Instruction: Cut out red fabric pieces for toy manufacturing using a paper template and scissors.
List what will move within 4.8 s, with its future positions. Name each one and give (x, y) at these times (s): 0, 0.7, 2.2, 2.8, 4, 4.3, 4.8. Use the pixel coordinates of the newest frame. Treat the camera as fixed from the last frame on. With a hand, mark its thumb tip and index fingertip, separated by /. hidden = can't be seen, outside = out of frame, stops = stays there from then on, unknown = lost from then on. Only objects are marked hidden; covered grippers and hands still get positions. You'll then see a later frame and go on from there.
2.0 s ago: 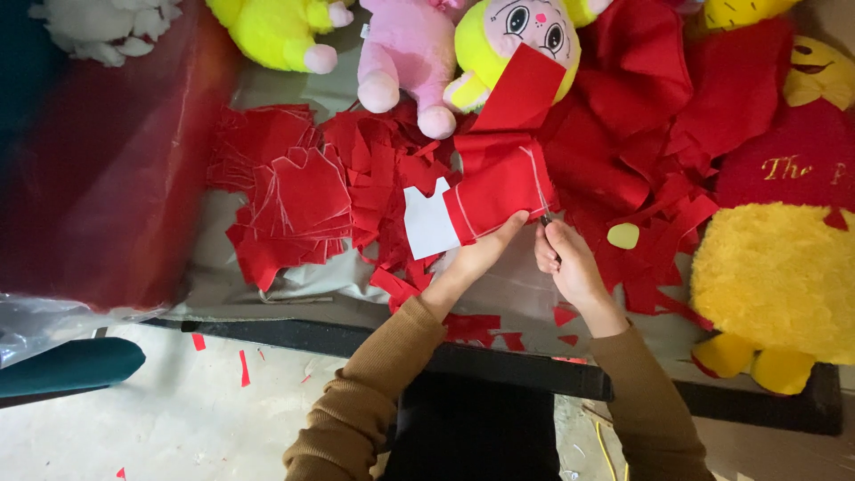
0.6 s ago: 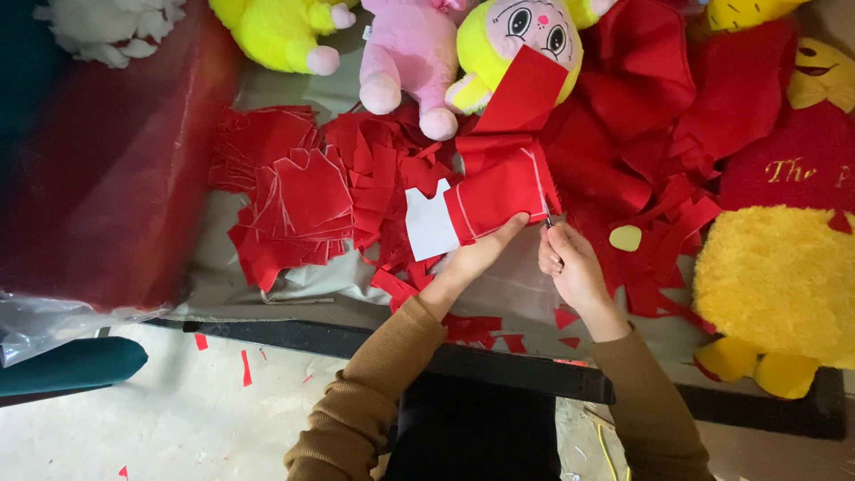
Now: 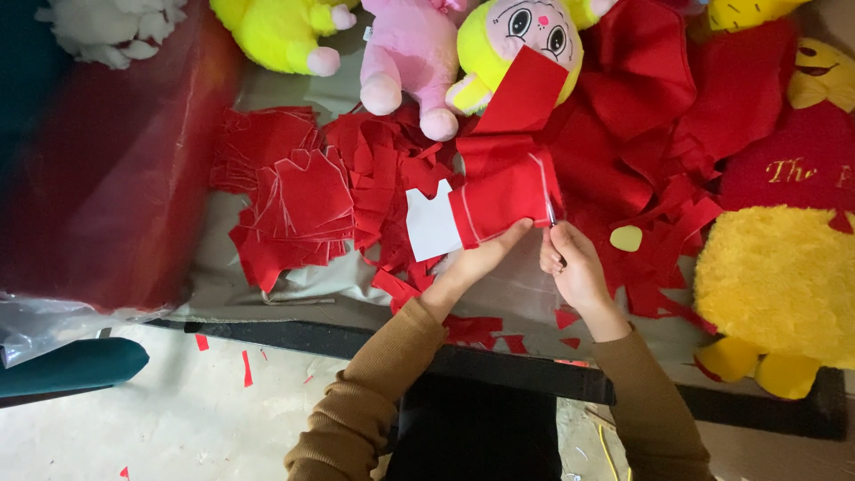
red fabric piece with chalk outline: (505, 199) (511, 205) (522, 217) (524, 220) (514, 221) stops
black-handled thread snips: (553, 224) (558, 226) (567, 225) (571, 226) (564, 228) stops
left hand: (530, 219)/(497, 201) (539, 229)/(511, 206) (546, 248)/(532, 230) (545, 251)/(534, 237) (528, 251)/(516, 231) (526, 251)/(516, 233) (527, 253)/(518, 242)
right hand: (557, 226)/(549, 241) (559, 224)/(558, 239) (571, 221)/(564, 237) (574, 221)/(568, 235) (567, 226)/(554, 237) stops

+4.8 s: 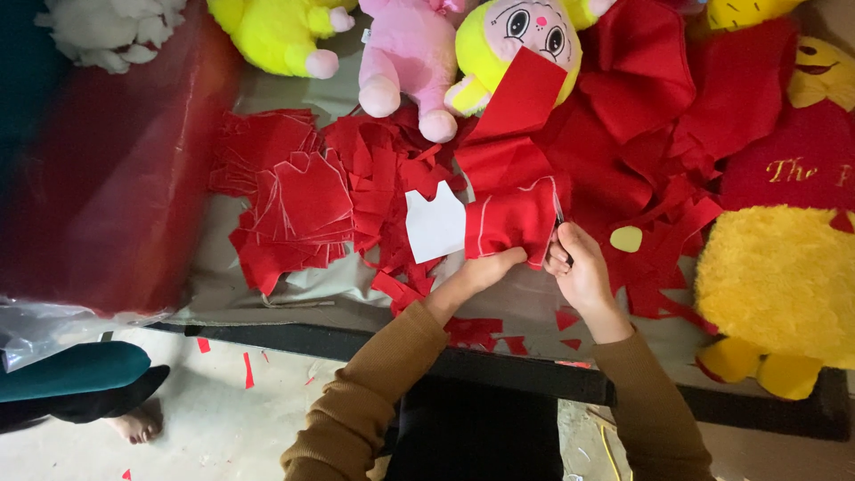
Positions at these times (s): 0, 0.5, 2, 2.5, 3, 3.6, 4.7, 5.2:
left hand: (527, 253)/(518, 242) (528, 253)/(524, 246) (546, 224)/(507, 228) (565, 216)/(514, 231) (564, 225)/(513, 244) (574, 215)/(521, 236) (567, 225)/(513, 250) (533, 226)/(511, 209)

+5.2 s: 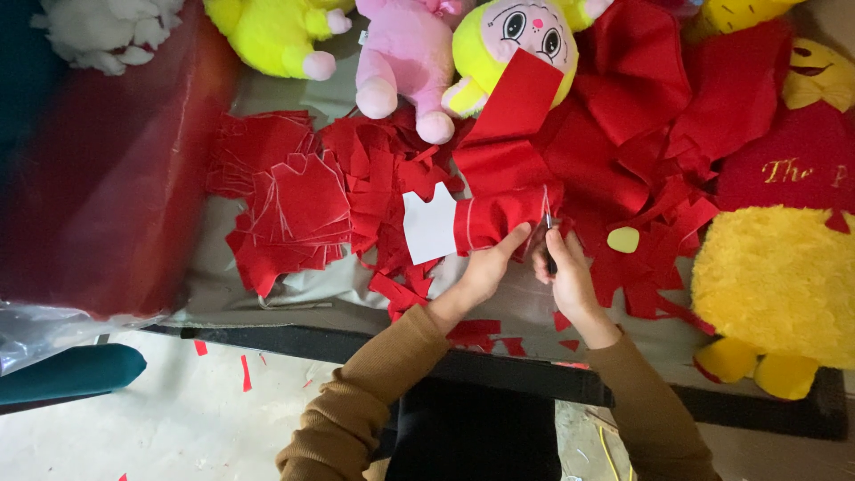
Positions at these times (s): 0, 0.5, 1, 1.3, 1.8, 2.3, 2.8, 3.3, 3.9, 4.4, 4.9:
red fabric piece with chalk outline: (502, 219) (490, 195) (503, 211) (511, 220) (516, 221) (512, 220) stops
left hand: (531, 227)/(509, 210) (518, 213)/(496, 202) (540, 233)/(522, 223) (542, 241)/(524, 235) (554, 244)/(537, 247) (562, 235)/(535, 238) (549, 239)/(529, 239) (549, 240)/(531, 240) (557, 241)/(536, 239) (553, 244)/(536, 240) (541, 243)/(522, 235)
right hand: (550, 229)/(541, 244) (552, 235)/(519, 246) (556, 233)/(535, 249) (562, 233)/(543, 248) (567, 231)/(547, 250) (563, 232)/(544, 249) (558, 231)/(545, 250) (557, 233)/(541, 250) (556, 234)/(544, 251) (559, 234)/(549, 252) (558, 234)/(543, 248)

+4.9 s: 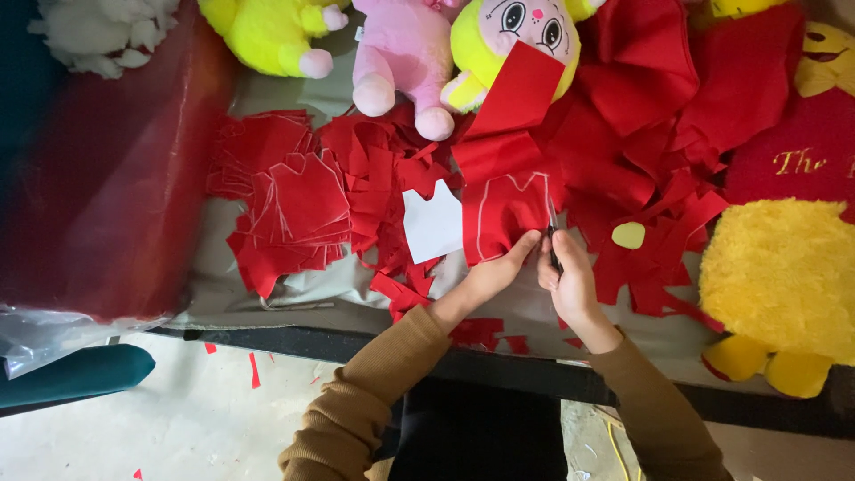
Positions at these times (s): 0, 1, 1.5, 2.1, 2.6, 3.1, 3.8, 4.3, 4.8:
black-handled thread snips: (553, 234) (541, 232) (540, 240) (533, 240) (533, 240) (536, 238) (540, 238) stops
left hand: (543, 242)/(523, 233) (524, 223)/(516, 206) (535, 219)/(531, 233) (530, 218)/(524, 236) (528, 221)/(521, 238) (528, 221)/(524, 237) (534, 223)/(530, 241) stops
right hand: (559, 232)/(544, 247) (545, 235)/(533, 252) (544, 242)/(526, 252) (534, 244)/(522, 253) (532, 244)/(521, 256) (534, 240)/(524, 252) (541, 239)/(528, 248) stops

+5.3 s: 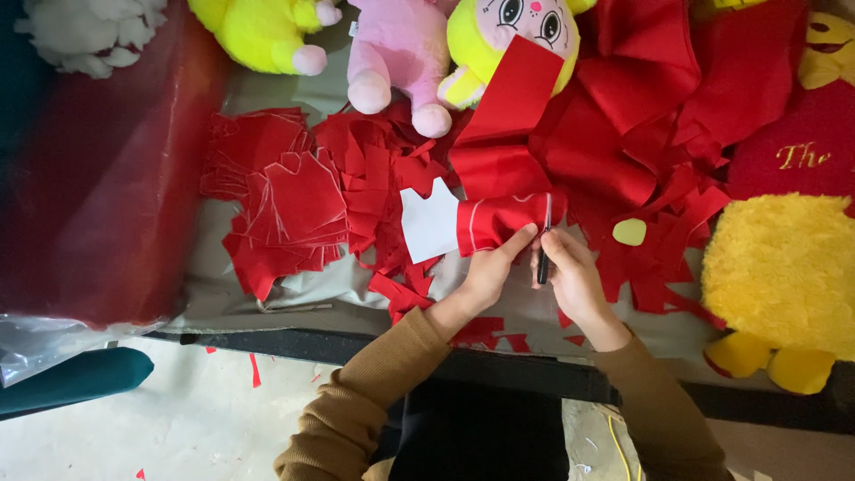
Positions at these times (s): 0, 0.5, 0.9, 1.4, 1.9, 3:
left hand: (536, 225)/(534, 231) (542, 232)/(535, 230) (545, 231)/(537, 228) (537, 233)/(526, 220) (530, 219)/(520, 216) (536, 226)/(529, 245)

